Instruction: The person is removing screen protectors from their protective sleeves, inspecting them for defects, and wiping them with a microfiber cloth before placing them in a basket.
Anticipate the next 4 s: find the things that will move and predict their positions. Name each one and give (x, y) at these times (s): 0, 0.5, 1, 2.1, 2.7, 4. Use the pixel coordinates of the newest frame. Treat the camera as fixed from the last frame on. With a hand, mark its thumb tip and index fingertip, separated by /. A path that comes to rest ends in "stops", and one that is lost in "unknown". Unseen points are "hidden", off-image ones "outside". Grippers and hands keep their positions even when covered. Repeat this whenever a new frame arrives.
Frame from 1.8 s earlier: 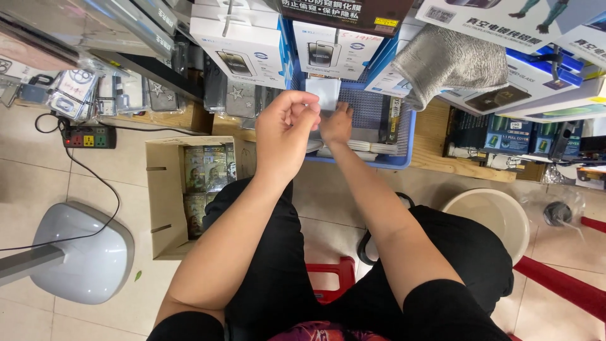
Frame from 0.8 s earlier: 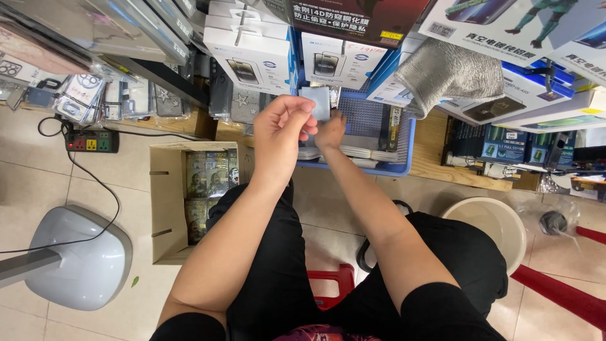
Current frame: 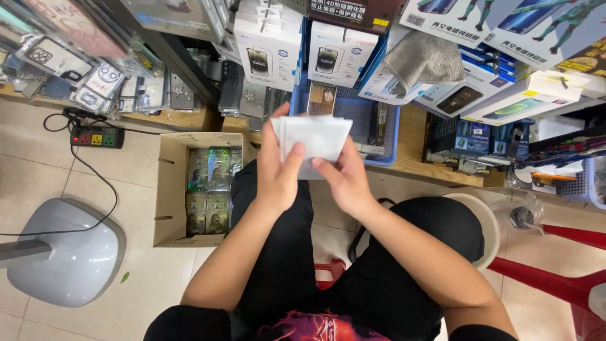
stack of white screen protector sleeves: (312, 144) (292, 180) (355, 171) (365, 161) (374, 156) (451, 154)
left hand: (303, 141)/(286, 107) (294, 188)/(289, 166) (367, 168)/(390, 152) (356, 156)/(363, 163) (332, 146)/(348, 125) (370, 123)/(365, 120)
right hand: (316, 157)/(320, 138) (294, 189)/(295, 178) (351, 191)/(346, 196) (359, 186)/(344, 201) (365, 184)/(350, 197) (412, 167)/(401, 167)

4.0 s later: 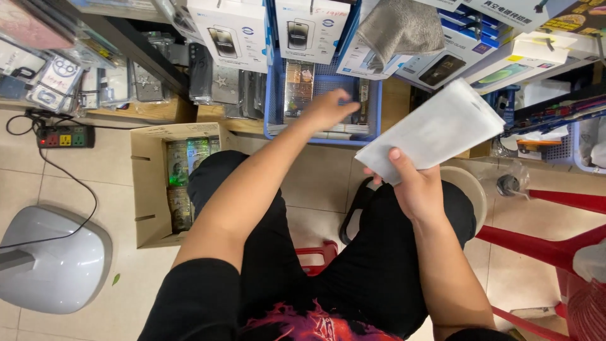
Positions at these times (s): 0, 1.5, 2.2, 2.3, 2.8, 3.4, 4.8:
stack of white screen protector sleeves: (431, 131) (395, 156) (426, 157) (429, 157) (408, 158) (443, 145) (370, 177)
holographic screen protector box: (298, 90) (350, 132) (339, 148) (341, 148) (331, 136) (346, 140) (332, 127)
left hand: (349, 101)/(345, 98) (354, 152)/(340, 121) (317, 150)/(328, 135) (320, 154)/(330, 135) (322, 161)/(326, 131) (327, 168)/(329, 133) (345, 182)/(355, 163)
right hand: (391, 148)/(381, 148) (374, 170)/(373, 168) (386, 180)/(376, 169) (387, 182)/(376, 171) (378, 178)/(376, 158) (420, 171)/(398, 166) (372, 161)/(365, 151)

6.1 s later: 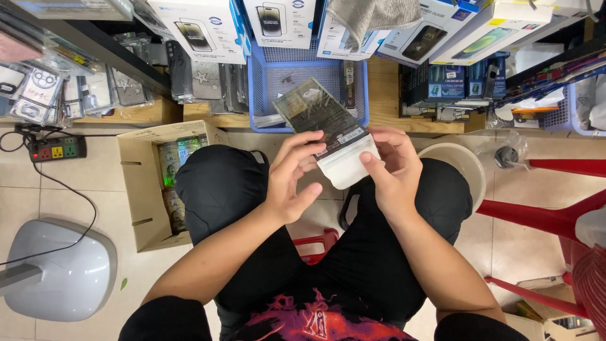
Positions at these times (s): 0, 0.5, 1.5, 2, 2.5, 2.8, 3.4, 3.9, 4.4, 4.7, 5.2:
holographic screen protector box: (320, 123) (329, 130) (319, 112) (320, 110) (321, 108) (320, 107) (324, 102) (278, 111) (284, 120) (299, 124) (291, 105)
gray microfiber cloth: (372, 15) (372, 15) (372, 15) (372, 15) (372, 15) (372, 15) (372, 15) (372, 15) (376, 13) (387, 56) (290, 152)
left hand: (325, 179)/(323, 148) (316, 160)/(320, 145) (310, 157)/(318, 147) (308, 157)/(316, 150) (322, 167)/(320, 156) (320, 164)/(319, 160) (318, 155)/(304, 122) (282, 152)/(287, 104) (253, 132)/(304, 107) (269, 125)/(310, 122) (275, 129)/(309, 128)
right hand: (361, 149)/(373, 135) (356, 157)/(363, 140) (351, 158)/(348, 150) (349, 161)/(349, 152) (350, 162)/(355, 151) (348, 162)/(353, 155) (342, 162)/(347, 144) (357, 109)/(364, 85) (394, 12)/(393, 3) (358, 87)/(368, 81) (272, 192)/(256, 143)

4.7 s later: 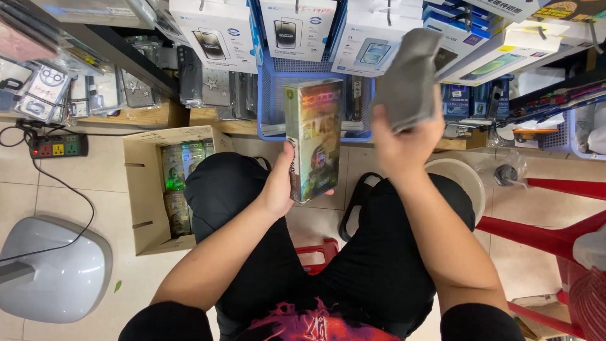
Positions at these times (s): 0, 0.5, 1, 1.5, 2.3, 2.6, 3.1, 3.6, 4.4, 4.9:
holographic screen protector box: (314, 138) (307, 119) (315, 159) (280, 114) (351, 174) (351, 178) (338, 143) (259, 96) (330, 158) (315, 173)
gray microfiber cloth: (409, 81) (310, 170) (322, 127) (294, 194) (399, 149) (400, 145) (401, 118) (335, 183) (373, 113) (334, 129)
left hand: (286, 139)/(325, 137) (290, 142)/(323, 143) (299, 146)/(333, 150) (271, 127)/(311, 121) (340, 202)/(346, 152) (339, 199)/(349, 155) (316, 152)/(322, 144) (244, 118)/(249, 100) (313, 171)/(325, 127) (294, 144)/(311, 122)
right hand: (377, 107)/(387, 102) (288, 207)/(275, 157) (315, 157)/(313, 108) (282, 228)/(257, 195) (412, 180)/(369, 134) (413, 160)/(371, 127) (391, 119)/(391, 112) (335, 167)/(313, 162) (357, 148)/(352, 102) (312, 170)/(308, 121)

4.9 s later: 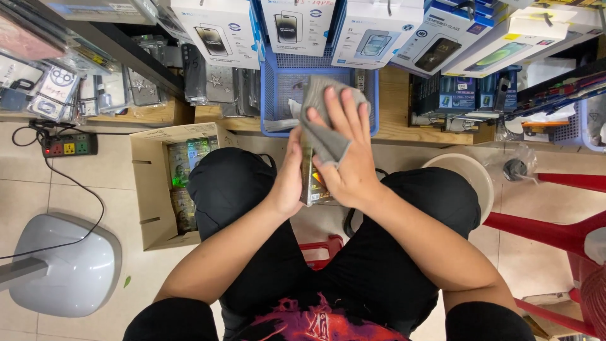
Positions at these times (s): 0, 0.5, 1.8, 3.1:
holographic screen protector box: (314, 166) (257, 100) (265, 109) (151, 190)
gray microfiber cloth: (329, 118) (337, 169) (343, 161) (394, 169)
left hand: (293, 137)/(310, 115) (240, 116)/(247, 99) (298, 140)/(289, 127) (168, 189)/(136, 178)
right hand: (310, 161)/(305, 114) (365, 158)/(351, 155) (346, 170)/(337, 145) (425, 155)/(404, 131)

